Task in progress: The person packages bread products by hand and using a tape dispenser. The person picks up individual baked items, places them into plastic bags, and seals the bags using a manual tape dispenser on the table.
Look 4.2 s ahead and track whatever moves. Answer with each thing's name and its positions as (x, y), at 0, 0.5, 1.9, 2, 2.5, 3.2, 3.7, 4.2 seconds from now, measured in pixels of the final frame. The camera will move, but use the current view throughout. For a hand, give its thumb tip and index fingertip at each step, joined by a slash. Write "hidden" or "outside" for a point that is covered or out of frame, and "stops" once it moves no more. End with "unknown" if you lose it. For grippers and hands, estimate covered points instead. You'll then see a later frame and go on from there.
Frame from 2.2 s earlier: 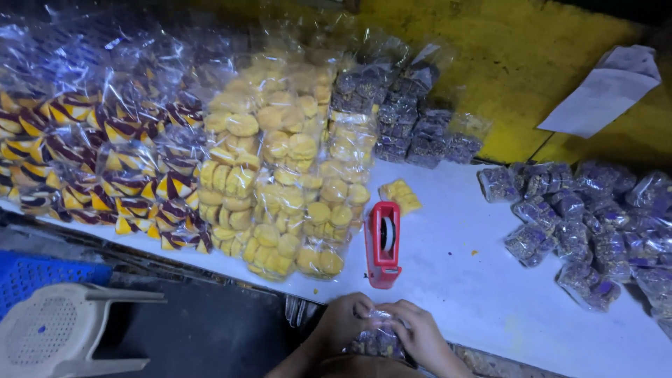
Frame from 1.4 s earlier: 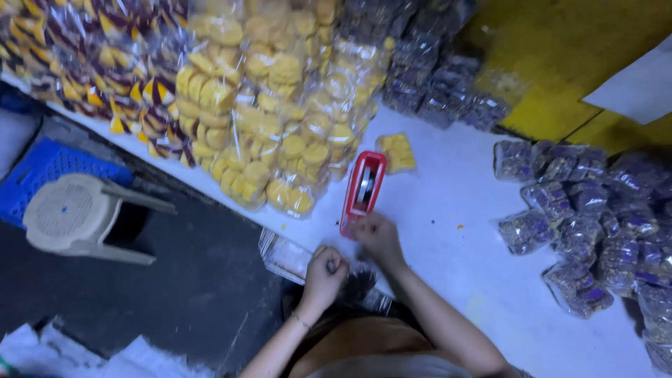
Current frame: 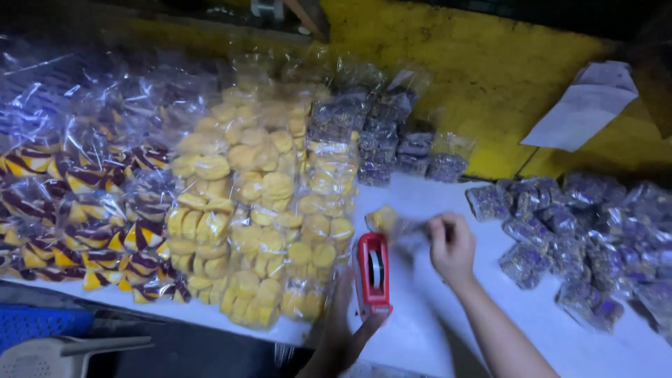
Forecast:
clear bag of purple bread: (404, 233) outside (412, 377) (416, 377) (485, 303) hidden hidden hidden
clear bag of purple bread: hidden hidden hidden hidden hidden (380, 181) (361, 377) outside
left hand: (384, 313)/(356, 267) (374, 349)/(363, 349) (394, 362)/(388, 363) (396, 359)/(390, 359) (431, 330)/(411, 308) (334, 317)/(340, 303) (352, 330)/(346, 341) (406, 368)/(402, 361)
right hand: (438, 221)/(435, 225) outside/(360, 374) (392, 329)/(416, 337) (404, 332)/(405, 333) (488, 319)/(488, 297) (409, 186)/(407, 178) (374, 354)/(368, 342) (410, 343)/(398, 339)

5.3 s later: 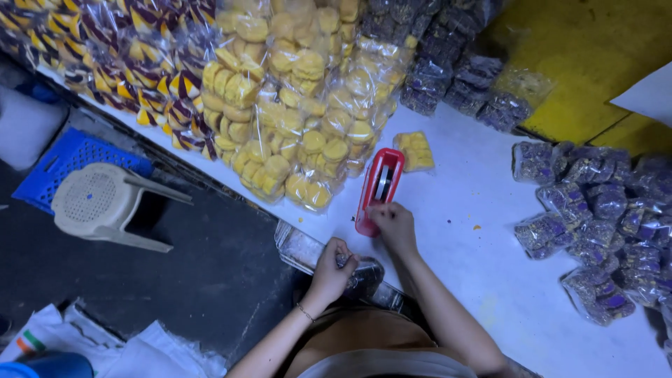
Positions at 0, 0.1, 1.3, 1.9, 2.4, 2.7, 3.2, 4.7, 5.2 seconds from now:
clear bag of purple bread: (390, 21) (390, 21) (383, 3) (386, 286) (401, 291) (385, 296) (353, 271) hidden hidden
clear bag of purple bread: (478, 70) (478, 70) (478, 70) (478, 70) (478, 70) (478, 70) (478, 70) (469, 73) (398, 279)
left hand: (354, 256)/(344, 254) (351, 253)/(341, 250) (285, 203)/(293, 208) (409, 253)/(401, 257) (405, 283)/(417, 279) (388, 285)/(387, 273) (347, 248)/(340, 251) (373, 260)/(378, 252) (383, 235)/(385, 243)
right hand: (365, 216)/(370, 216) (360, 228)/(368, 228) outside (410, 276)/(395, 272) (412, 266)/(416, 263) (404, 282)/(390, 275) (372, 213)/(375, 212) (488, 68)/(490, 74) (406, 267)/(406, 258)

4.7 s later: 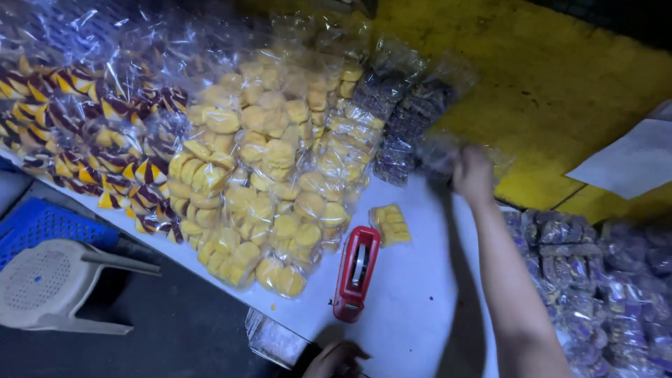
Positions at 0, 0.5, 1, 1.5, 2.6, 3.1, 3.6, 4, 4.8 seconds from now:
clear bag of purple bread: (441, 158) outside (322, 370) (297, 372) (397, 371) (515, 249) hidden hidden hidden
clear bag of purple bread: (398, 147) (398, 147) (398, 147) (398, 147) (398, 147) (398, 147) (392, 170) (330, 351) (336, 373)
left hand: (360, 368)/(365, 358) (369, 343)/(372, 350) (316, 366)/(321, 356) (286, 351)/(294, 360) (390, 361)/(388, 361) (357, 366)/(361, 355) (316, 332)/(321, 328) (321, 316)/(335, 311) (340, 368)/(345, 360)
right hand: (458, 154)/(461, 159) (397, 377)/(396, 366) (337, 341)/(329, 341) (302, 366)/(295, 356) (400, 348)/(410, 337) (488, 246)/(503, 235) (415, 171)/(415, 172) (350, 332)/(346, 316) (351, 340)/(357, 333)

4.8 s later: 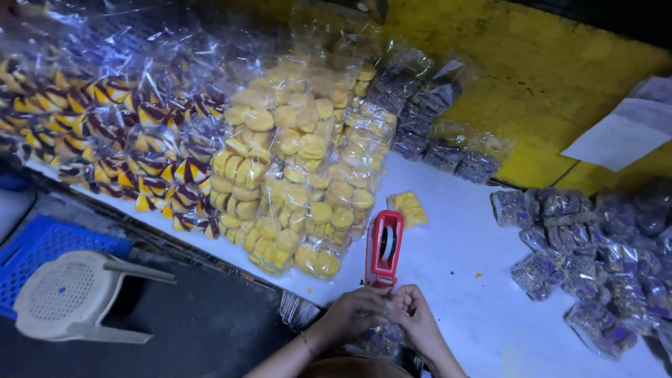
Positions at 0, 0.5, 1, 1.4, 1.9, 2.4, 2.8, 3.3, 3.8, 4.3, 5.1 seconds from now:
clear bag of purple bread: (382, 334) (399, 366) (399, 346) (426, 326) hidden hidden hidden hidden hidden hidden hidden
clear bag of purple bread: (436, 97) (436, 97) (436, 97) (436, 97) (436, 97) (409, 205) (382, 326) (418, 345) (412, 367) (392, 346) (398, 317)
left hand: (388, 325)/(391, 319) (389, 353)/(389, 352) (383, 329)/(377, 339) (422, 318)/(417, 329) unknown
right hand: (392, 304)/(396, 299) (403, 340)/(395, 346) (385, 295)/(390, 301) (426, 307)/(428, 300) (471, 120)/(498, 111) (431, 200)/(430, 202) (394, 315)/(387, 318) (424, 330)/(422, 314) (425, 353)/(415, 359) (388, 276)/(391, 283) (408, 291)/(417, 276)

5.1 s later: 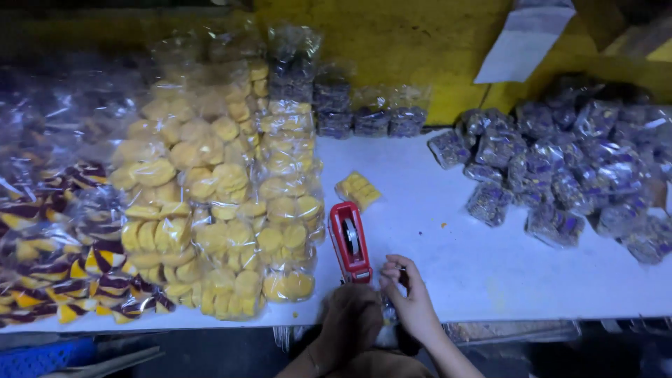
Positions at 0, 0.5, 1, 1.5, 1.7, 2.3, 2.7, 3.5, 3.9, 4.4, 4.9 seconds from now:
clear bag of purple bread: (384, 307) (480, 123) hidden hidden hidden hidden hidden hidden hidden hidden hidden
clear bag of purple bread: (406, 121) (406, 121) (414, 128) (412, 313) (399, 332) (330, 346) (331, 361) (373, 342) (379, 344) (353, 307) (343, 302)
left hand: (380, 315)/(379, 305) (345, 302)/(347, 291) (401, 301)/(380, 261) (399, 287)/(393, 290) (385, 302)/(391, 308) (328, 322)/(326, 323) (330, 344)/(327, 335) (368, 320)/(361, 335) (370, 327)/(362, 334) (359, 281)/(347, 259) (354, 275)/(355, 258)
right hand: (384, 278)/(387, 259) (460, 134)/(476, 122) (424, 126)/(426, 128) (426, 312)/(415, 307) (401, 322)/(397, 315) (344, 346)/(343, 345) (332, 329)/(327, 328) (374, 315)/(366, 327) (356, 251)/(366, 247) (354, 247)/(362, 245) (360, 240)/(360, 247)

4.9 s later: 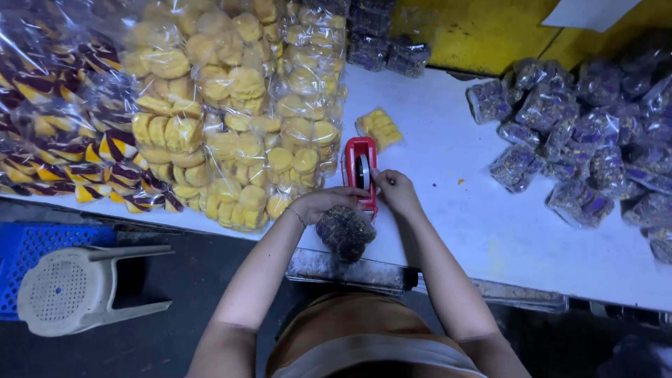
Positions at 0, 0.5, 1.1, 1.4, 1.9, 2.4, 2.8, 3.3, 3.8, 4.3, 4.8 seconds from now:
clear bag of purple bread: (345, 232) (337, 247) (289, 279) (291, 282) (331, 265) (376, 245) (419, 250) hidden hidden hidden hidden
clear bag of purple bread: outside outside outside outside outside outside outside outside (340, 188) (372, 252) (394, 260)
left hand: (362, 207)/(366, 193) (357, 218)/(361, 197) (301, 254)/(304, 224) (302, 258)/(305, 226) (330, 246)/(329, 226) (368, 220)/(371, 207) (394, 226)/(394, 216) (323, 266)/(323, 256) (330, 192)/(326, 162) (371, 232)/(378, 231) (392, 251)/(401, 246)
right hand: (374, 177)/(373, 184) (375, 206)/(373, 205) (438, 328)/(445, 342) (461, 345)/(447, 340) (359, 199)/(358, 200) (388, 234)/(382, 239) (417, 265)/(415, 236) outside (365, 151)/(357, 158) (386, 244)/(390, 253) (405, 244)/(406, 236)

